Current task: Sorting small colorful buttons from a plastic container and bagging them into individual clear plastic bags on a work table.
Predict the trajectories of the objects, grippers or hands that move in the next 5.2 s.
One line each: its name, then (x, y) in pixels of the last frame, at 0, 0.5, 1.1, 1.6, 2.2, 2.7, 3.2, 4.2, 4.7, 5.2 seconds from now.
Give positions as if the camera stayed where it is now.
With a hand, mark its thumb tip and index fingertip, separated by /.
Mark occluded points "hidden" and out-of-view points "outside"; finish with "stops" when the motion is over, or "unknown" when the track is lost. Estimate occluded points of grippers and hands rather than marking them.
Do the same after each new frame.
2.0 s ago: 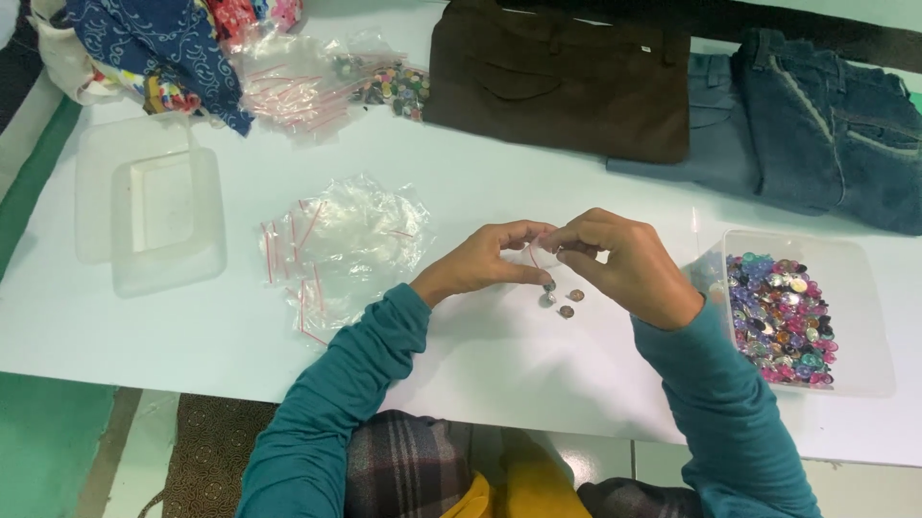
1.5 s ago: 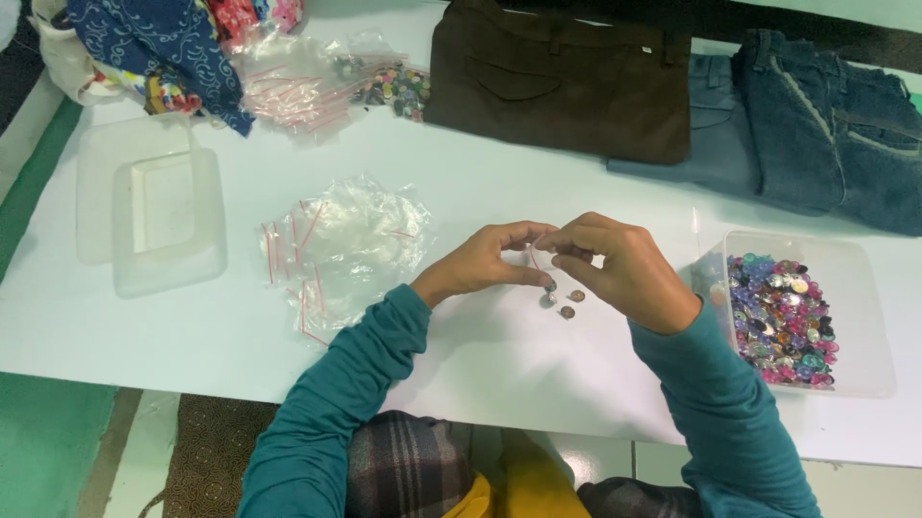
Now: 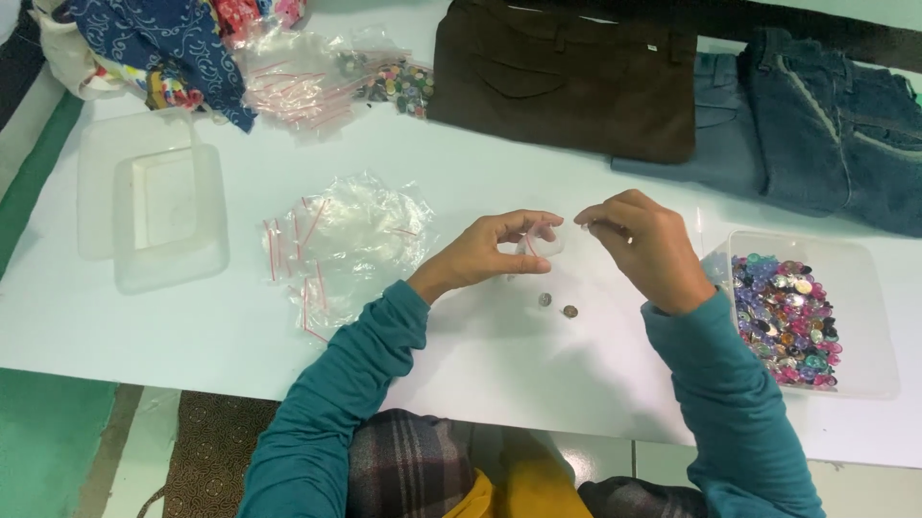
small clear zip bag with red seal: (536, 245) (529, 253) (533, 239) (526, 229) (540, 253) (536, 254) (541, 248) (555, 217) (554, 237) (556, 233)
left hand: (548, 271)/(556, 221) (550, 275)/(560, 223) (545, 262)/(556, 216) (538, 247)/(547, 203) (555, 279)/(573, 232) (554, 279)/(570, 231) (551, 268)/(569, 237) (553, 242)/(553, 230) (557, 267)/(548, 225) (548, 244)/(542, 240)
right hand: (598, 227)/(585, 220) (558, 247)/(541, 240) (591, 246)/(579, 229) (515, 326)/(510, 326) (565, 255)/(557, 244) (552, 259)/(536, 244) (568, 243)/(550, 220) (544, 235)/(553, 234) (547, 246)/(547, 247) (554, 244)/(550, 241)

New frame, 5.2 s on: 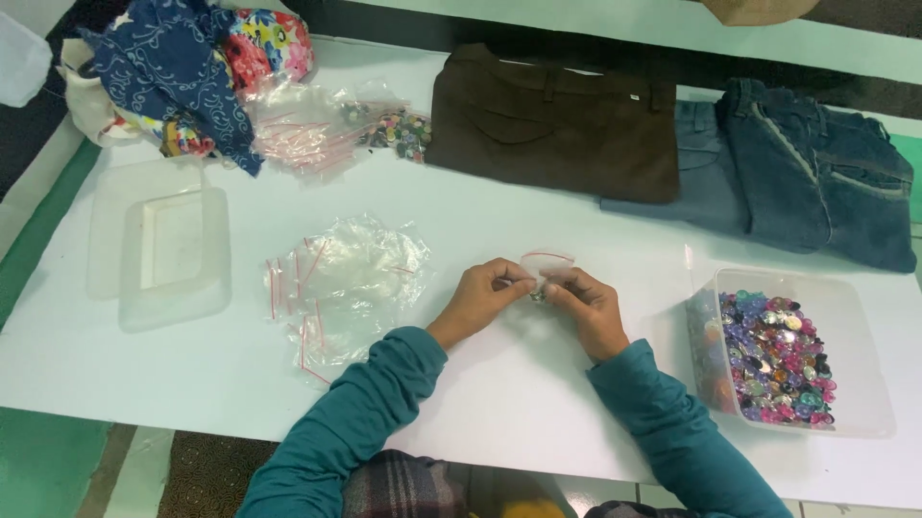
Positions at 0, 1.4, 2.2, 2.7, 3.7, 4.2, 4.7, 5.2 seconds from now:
small clear zip bag with red seal: (545, 273) (557, 277) (554, 284) (557, 283) (565, 270) (559, 284) stops
left hand: (537, 284)/(532, 280) (541, 303)/(536, 289) (542, 290)/(544, 301) (538, 286)/(537, 290) (548, 300)/(544, 294) (545, 295)/(542, 296) (547, 290)/(544, 286) (546, 299)/(544, 304)
right hand: (543, 285)/(539, 281) (549, 298)/(552, 271) (558, 293)/(555, 279) (542, 305)/(544, 282) (555, 299)/(565, 259) (553, 295)/(550, 289) (560, 283)/(556, 289) (548, 294)/(547, 293)

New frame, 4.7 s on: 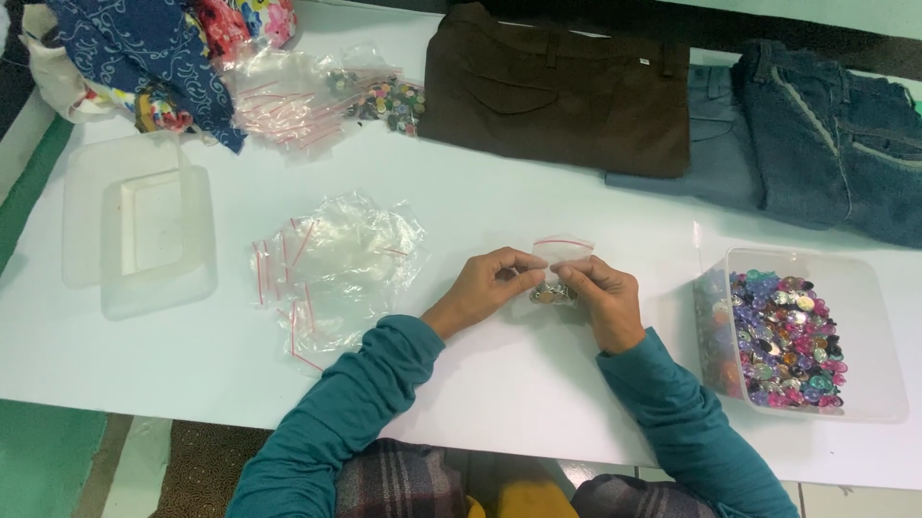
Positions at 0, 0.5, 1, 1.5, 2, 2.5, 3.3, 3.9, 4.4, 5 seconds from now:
small clear zip bag with red seal: (558, 270) (555, 274) (553, 279) (560, 288) (549, 283) (547, 286) (551, 296) (537, 294) (540, 281) (539, 292)
left hand: (544, 276)/(542, 270) (544, 285)/(542, 289) (547, 289)/(539, 294) (548, 298)/(541, 296) (542, 281)/(536, 282) (544, 282)/(540, 284) (548, 293)/(545, 291) (533, 266)/(531, 265) (541, 281)/(538, 278) (542, 283)/(535, 287)
right hand: (559, 268)/(554, 273) (545, 279)/(544, 278) (567, 262)/(562, 264) (556, 271)/(558, 264) (545, 278)/(546, 272) (544, 273)/(541, 275) (564, 269)/(561, 266) (532, 295)/(533, 284) (535, 292)/(536, 288) (528, 288)/(529, 277)

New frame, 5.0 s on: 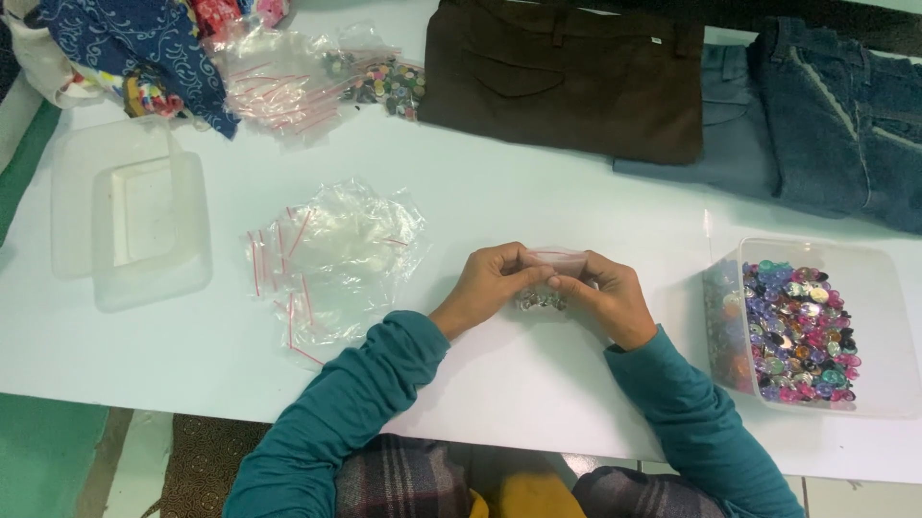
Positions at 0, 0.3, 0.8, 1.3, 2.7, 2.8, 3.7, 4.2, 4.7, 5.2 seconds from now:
small clear zip bag with red seal: (547, 281) (549, 276) (551, 278) (552, 283) (541, 282) (545, 271) (545, 273) (541, 279) (543, 286) (513, 296)
left hand: (550, 272)/(543, 276) (553, 269)/(545, 273) (548, 264)/(549, 261) (552, 266)/(553, 263) (542, 259)/(541, 253) (561, 278)/(553, 247) (556, 267)/(547, 268) (556, 268)/(545, 274) (563, 281)/(555, 277) (535, 264)/(537, 259)
right hand: (536, 277)/(537, 266) (567, 261)/(556, 268) (568, 260)/(563, 259) (580, 250)/(566, 255) (543, 280)/(542, 276) (539, 278)/(540, 279) (510, 283)/(511, 278) (524, 276)/(529, 274) (559, 262)/(559, 258) (539, 265)/(539, 261)

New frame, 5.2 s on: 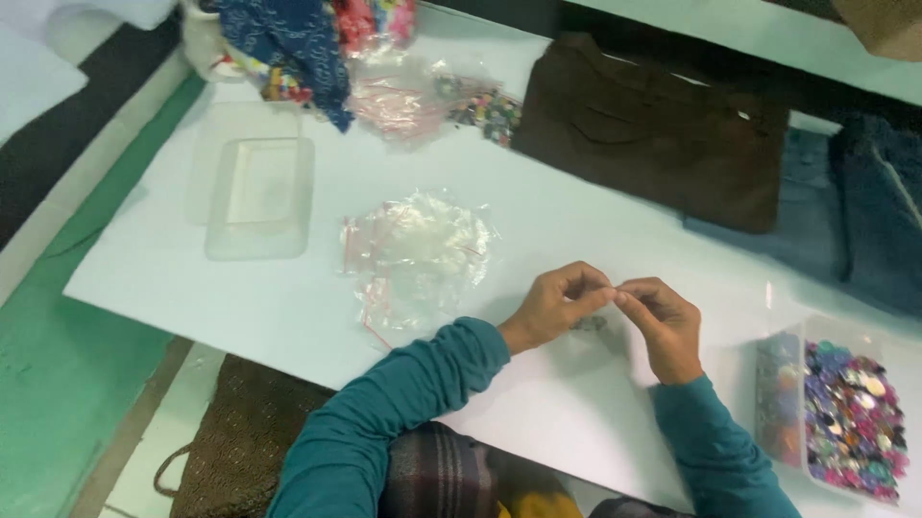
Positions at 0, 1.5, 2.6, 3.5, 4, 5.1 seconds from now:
small clear zip bag with red seal: (598, 315) (238, 277) (242, 310) stops
shallow clear plastic container: (259, 199) (279, 262) (271, 265) stops
translucent plastic lid: (242, 163) (290, 232) (263, 241) stops
left hand: (612, 293)/(613, 289) (249, 333)/(236, 314) (379, 345)/(381, 326) (795, 386)/(803, 377) (816, 371)/(820, 370) (837, 384)/(870, 370)
right hand: (613, 295)/(613, 292) (210, 257)/(214, 250) (512, 355)/(500, 315) (789, 423)/(802, 379) (914, 427)/(898, 387) (883, 413)/(881, 377)

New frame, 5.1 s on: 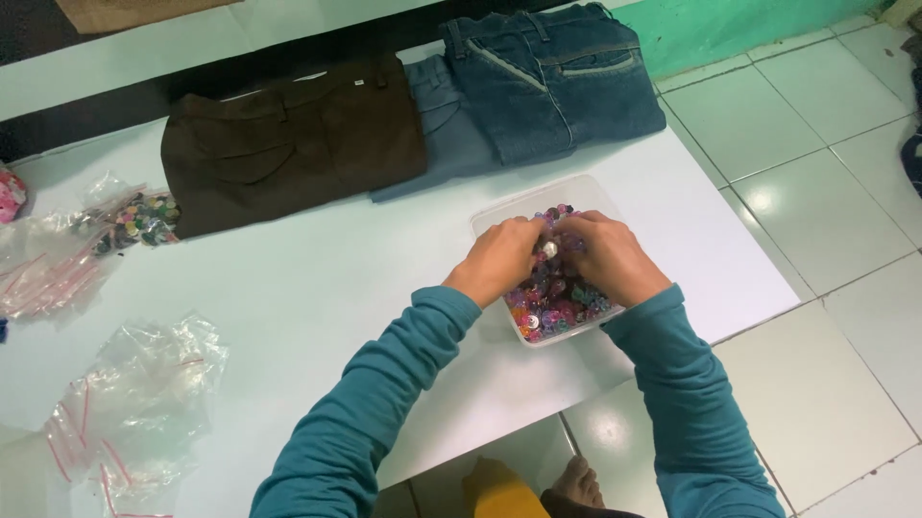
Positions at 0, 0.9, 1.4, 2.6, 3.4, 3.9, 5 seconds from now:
left hand: (526, 259)/(539, 232) (525, 267)/(524, 261) (533, 277)/(527, 269) (348, 316)/(347, 311) (471, 262)/(478, 256) (498, 245)/(500, 241) (359, 337)/(355, 326)
right hand: (572, 255)/(556, 229) (556, 269)/(551, 261) (562, 267)/(559, 264) (383, 307)/(386, 304) (526, 252)/(516, 247) (536, 278)/(536, 270) (452, 296)/(448, 290)

